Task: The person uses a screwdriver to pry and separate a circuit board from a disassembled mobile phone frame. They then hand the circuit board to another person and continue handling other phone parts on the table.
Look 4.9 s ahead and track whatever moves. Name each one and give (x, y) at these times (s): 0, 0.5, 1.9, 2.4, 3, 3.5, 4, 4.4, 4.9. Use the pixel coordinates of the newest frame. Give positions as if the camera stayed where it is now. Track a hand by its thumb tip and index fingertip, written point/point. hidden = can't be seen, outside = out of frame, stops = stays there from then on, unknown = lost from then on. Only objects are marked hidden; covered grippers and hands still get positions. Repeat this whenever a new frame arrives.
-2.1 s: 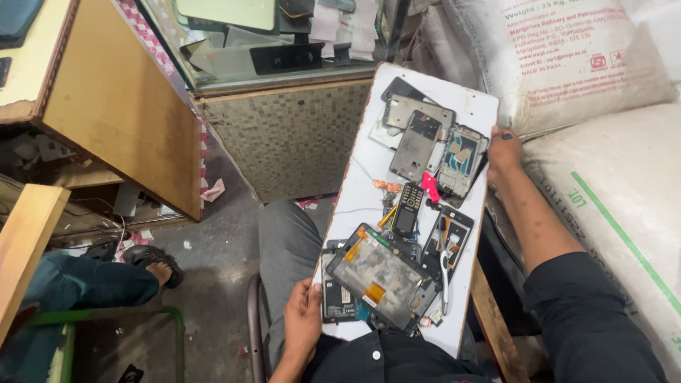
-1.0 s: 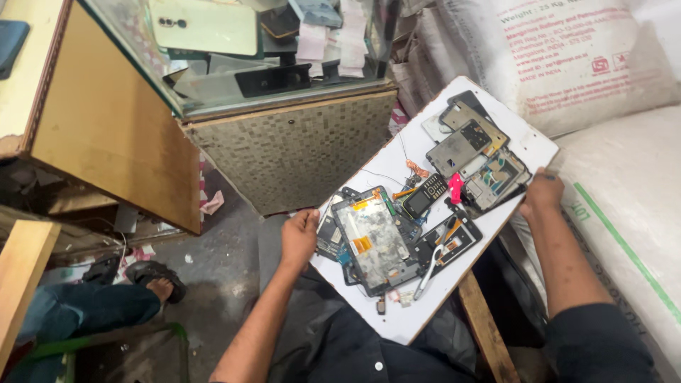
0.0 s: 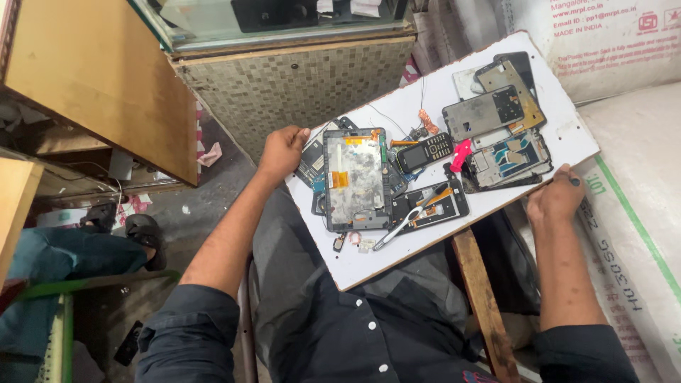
white board with phone parts: (438, 162) (446, 151) (395, 206) (398, 204) (392, 201) (402, 210) (401, 214) (400, 221) (395, 223)
green and black screwdriver: (574, 181) (586, 173) (576, 193) (425, 123) (424, 144) (427, 137) (430, 138) (451, 132) (530, 172)
silver phone frame with blue patches: (509, 161) (518, 154) (436, 254) stops
left hand: (308, 130)/(302, 141) (314, 112)/(308, 120) (277, 147)/(266, 163) (276, 154)/(268, 169) (275, 147)/(295, 154) (274, 180)/(271, 192) (280, 180)/(266, 160) (277, 162)/(271, 173) (277, 161)/(273, 171)
right hand: (562, 164)/(554, 156) (575, 159)/(571, 151) (563, 178)/(559, 187) (406, 123)/(414, 123) (407, 138)/(415, 138) (405, 137)/(422, 138) (407, 144)/(422, 140) (432, 125)/(434, 121) (516, 156)/(514, 159)

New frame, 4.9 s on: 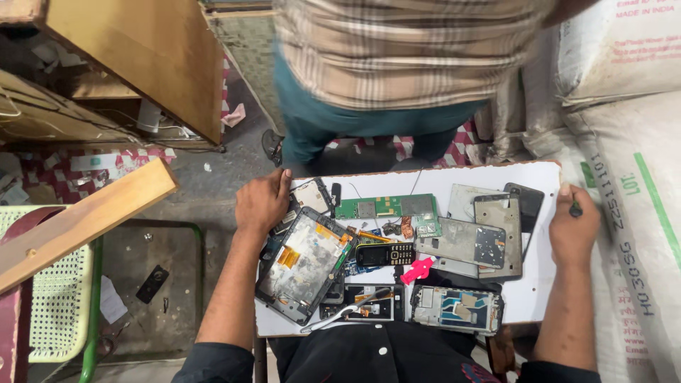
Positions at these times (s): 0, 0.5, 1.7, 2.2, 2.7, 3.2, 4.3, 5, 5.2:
green and black screwdriver: (575, 209) (565, 209) (576, 199) (583, 184) (551, 143) (516, 148) (406, 153) (399, 157) (398, 157)
left hand: (288, 172)/(284, 178) (288, 170)/(282, 180) (285, 169)/(279, 179) (288, 171)/(287, 172) (293, 173)/(289, 179) (292, 172)/(289, 176) (290, 164)/(285, 173) (292, 157)/(288, 163) (298, 152)/(292, 159)
right hand: (562, 187)/(559, 188) (557, 189)/(559, 192) (563, 185)/(565, 183) (570, 172)/(566, 175) (529, 136)/(528, 133) (496, 143)/(501, 141) (380, 162)/(398, 168) (379, 152)/(391, 153) (378, 154)/(388, 154)

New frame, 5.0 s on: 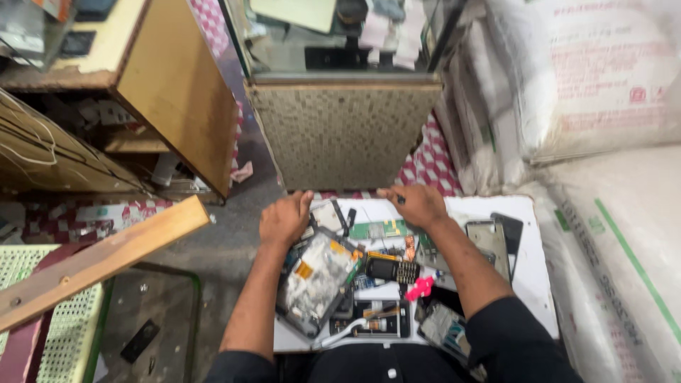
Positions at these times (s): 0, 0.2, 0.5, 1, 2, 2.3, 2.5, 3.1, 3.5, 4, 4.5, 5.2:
white board with phone parts: (413, 271) (415, 270) (410, 271) (408, 253) (410, 255) (409, 254) (409, 255) (404, 256) (409, 261) (410, 261) stops

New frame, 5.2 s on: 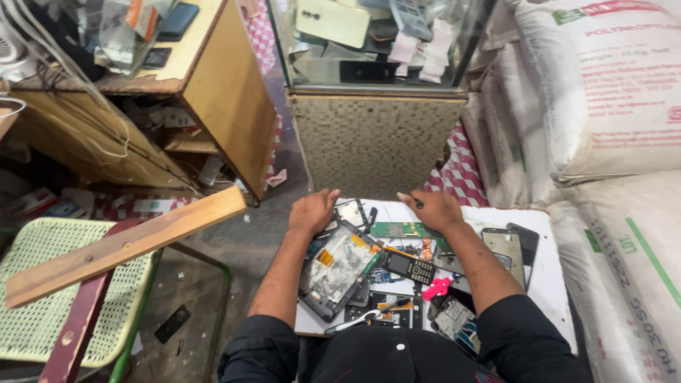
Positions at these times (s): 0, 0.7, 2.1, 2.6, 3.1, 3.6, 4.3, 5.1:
white board with phone parts: (431, 274) (434, 270) (430, 273) (429, 275) (428, 273) (422, 269) (424, 268) (417, 264)
green and black screwdriver: (417, 203) (422, 205) (416, 207) (415, 207) (416, 205) (540, 203) (567, 331) (566, 291)
left hand: (336, 191)/(328, 201) (340, 195)/(334, 201) (336, 194)/(327, 204) (335, 195)/(326, 205) (335, 193)/(326, 204) (332, 192)/(327, 201) (326, 196)/(323, 200) (314, 208)/(305, 215)
right hand: (401, 198)/(416, 206) (404, 200)/(413, 200) (399, 199)/(414, 208) (399, 200)/(413, 207) (399, 199)/(414, 206) (530, 197)/(519, 183) (586, 318)/(559, 308) (555, 273)/(549, 270)

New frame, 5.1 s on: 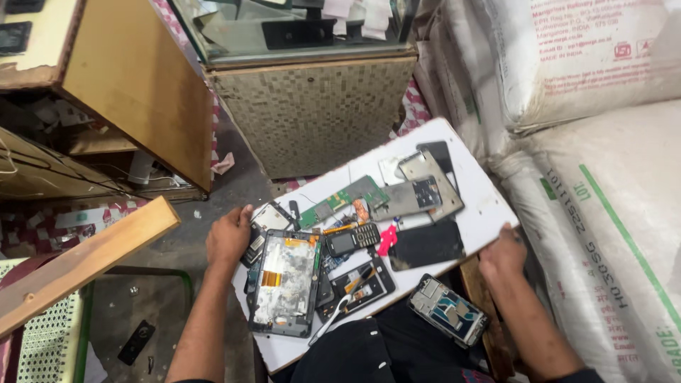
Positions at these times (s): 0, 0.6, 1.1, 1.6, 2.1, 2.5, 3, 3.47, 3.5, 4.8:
white board with phone parts: (372, 243) (352, 192) (354, 202) (355, 199) (355, 202) (353, 201) (348, 206) (351, 201) (350, 202) (341, 205)
green and black screwdriver: (517, 238) (475, 153) (472, 153) (482, 176) (442, 266) (447, 262) (438, 268) (354, 211) (353, 212) (426, 215)
silver phone frame with blue patches: (448, 310) (448, 310) (448, 310) (448, 310) (427, 291) (427, 294) (425, 274) (342, 217) (341, 216) (337, 209)
left hand: (250, 207)/(244, 215) (222, 218)/(222, 235) (219, 221)/(220, 237) (218, 220)/(220, 237) (219, 221)/(221, 236) (219, 224)/(222, 235) (220, 223)/(223, 233) (218, 225)/(221, 239) stops
right hand: (505, 224)/(500, 221) (467, 143)/(462, 140) (465, 139)/(454, 133) (470, 162)/(466, 157) (419, 299)/(427, 262) (423, 308)/(426, 264) (415, 275)/(421, 238) (335, 215)/(340, 188) (334, 215)/(339, 187) (419, 204)/(423, 190)

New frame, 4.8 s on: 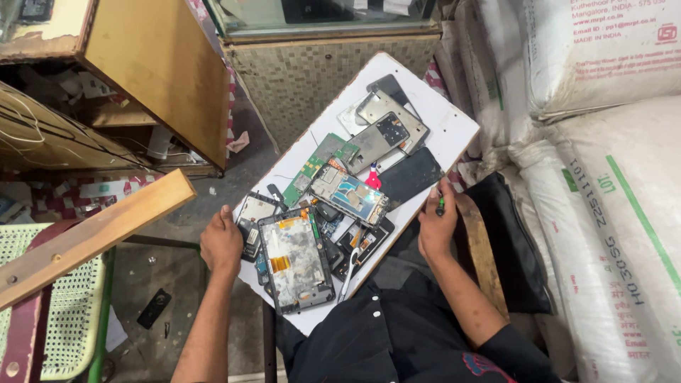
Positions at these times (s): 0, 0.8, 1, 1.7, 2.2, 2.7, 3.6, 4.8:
white board with phone parts: (353, 191) (375, 190) (402, 179) (433, 169) (430, 182) (387, 180) (357, 182) (360, 180)
green and black screwdriver: (439, 205) (459, 197) (486, 193) (527, 162) (531, 165) (479, 143) (435, 130) (451, 236)
silver phone frame with blue patches: (349, 196) (375, 187) (402, 179) (432, 169) (436, 184) (394, 179) (360, 173) (359, 168)
left hand: (226, 207)/(229, 221) (245, 200)/(250, 213) (272, 186)/(274, 199) (313, 208)/(319, 218) (324, 247)/(331, 256) (300, 268)/(310, 278) (283, 273)/(299, 279) (287, 261)/(297, 259)
right hand: (433, 194)/(438, 180) (446, 183)/(463, 170) (474, 176)/(492, 164) (516, 150)/(527, 138) (515, 150)/(523, 138) (464, 132)/(468, 120) (418, 124)/(419, 111) (439, 223)/(432, 211)

